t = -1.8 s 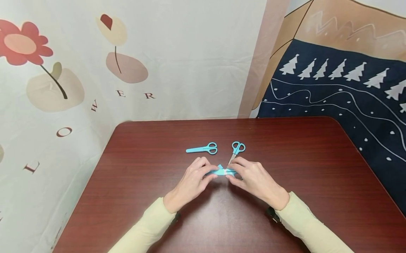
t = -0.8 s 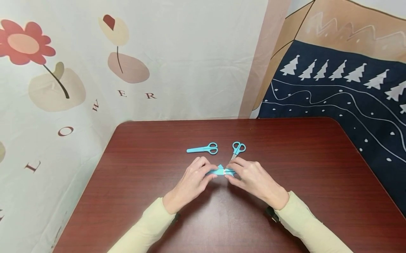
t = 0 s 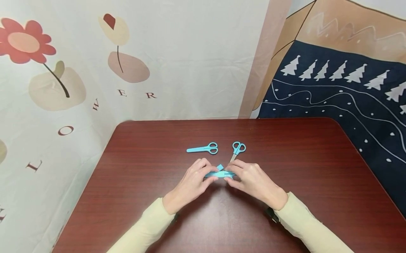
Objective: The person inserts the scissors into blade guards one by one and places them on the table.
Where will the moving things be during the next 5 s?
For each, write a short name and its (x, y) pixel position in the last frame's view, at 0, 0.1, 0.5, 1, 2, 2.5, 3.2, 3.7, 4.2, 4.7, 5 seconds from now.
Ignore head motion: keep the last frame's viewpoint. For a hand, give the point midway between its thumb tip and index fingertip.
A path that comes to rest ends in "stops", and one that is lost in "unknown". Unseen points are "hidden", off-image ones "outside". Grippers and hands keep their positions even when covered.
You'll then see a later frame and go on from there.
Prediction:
light blue scissors: (228, 174) (228, 174) (227, 174) (227, 174) (226, 176) (217, 166) (210, 160) stops
light blue blade guard: (215, 174) (215, 174) (215, 175) (215, 175) (214, 176) (206, 166) (200, 160) (201, 161) (201, 163) (197, 162) (197, 162)
left hand: (212, 176) (212, 177) (212, 178) (212, 178) (212, 178) (202, 168) (195, 161) stops
right hand: (220, 177) (220, 177) (220, 178) (220, 178) (217, 177) (230, 166) (239, 164) unknown

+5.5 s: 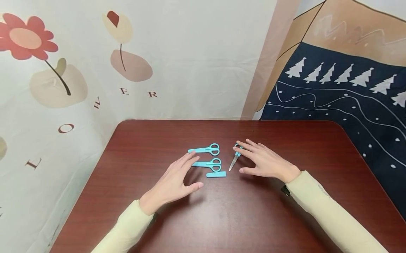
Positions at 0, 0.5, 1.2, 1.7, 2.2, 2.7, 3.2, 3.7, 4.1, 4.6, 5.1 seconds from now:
light blue scissors: (237, 156) (236, 157) (244, 160) (249, 164) (252, 166) (255, 167) (260, 165) (262, 167) (264, 168) (265, 171) (264, 172)
light blue blade guard: (216, 174) (216, 174) (216, 174) (216, 174) (216, 174) (216, 174) (218, 174) (219, 181) (219, 182) (219, 183) (218, 187)
left hand: (194, 170) (189, 170) (192, 170) (194, 170) (198, 173) (208, 179) (210, 181) (209, 187) (213, 186) (214, 188) (213, 190)
right hand: (232, 160) (229, 161) (239, 166) (245, 167) (247, 169) (252, 169) (257, 167) (258, 169) (260, 171) stops

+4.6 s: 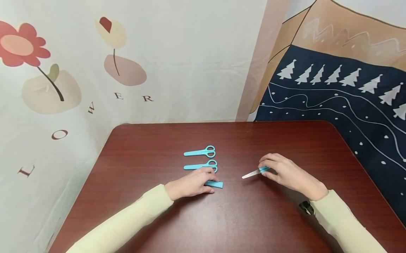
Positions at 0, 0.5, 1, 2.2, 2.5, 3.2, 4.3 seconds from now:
light blue scissors: (259, 171) (259, 172) (255, 172) (247, 180) (247, 180) (245, 178) (239, 177)
left hand: (210, 190) (209, 192) (208, 189) (211, 183) (212, 182) stops
right hand: (256, 173) (256, 174) (253, 176) (243, 184) (242, 183) (241, 181) (234, 180)

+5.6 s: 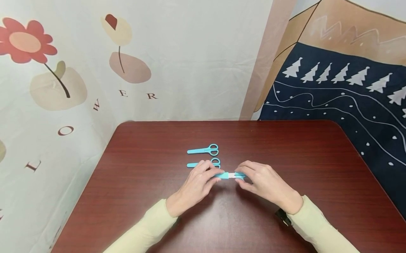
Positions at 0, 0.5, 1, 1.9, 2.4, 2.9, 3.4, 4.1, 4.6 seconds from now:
light blue scissors: (237, 175) (236, 176) (235, 176) (233, 175) (232, 175) (231, 176) (230, 176) (229, 176) (226, 178)
right hand: (231, 177) (231, 178) (229, 179) (228, 178) (227, 178) (225, 178) (224, 178) (222, 179) (219, 180)

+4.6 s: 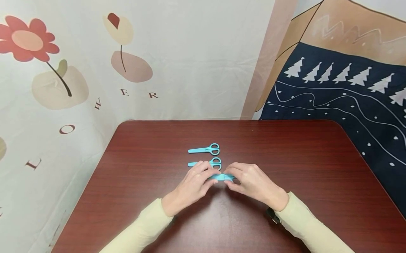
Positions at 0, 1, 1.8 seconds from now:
light blue scissors: (227, 177) (224, 180) (214, 180)
light blue blade guard: (217, 177) (213, 180) (203, 180)
left hand: (214, 179) (208, 182) (198, 182)
right hand: (220, 179) (222, 177) (236, 166)

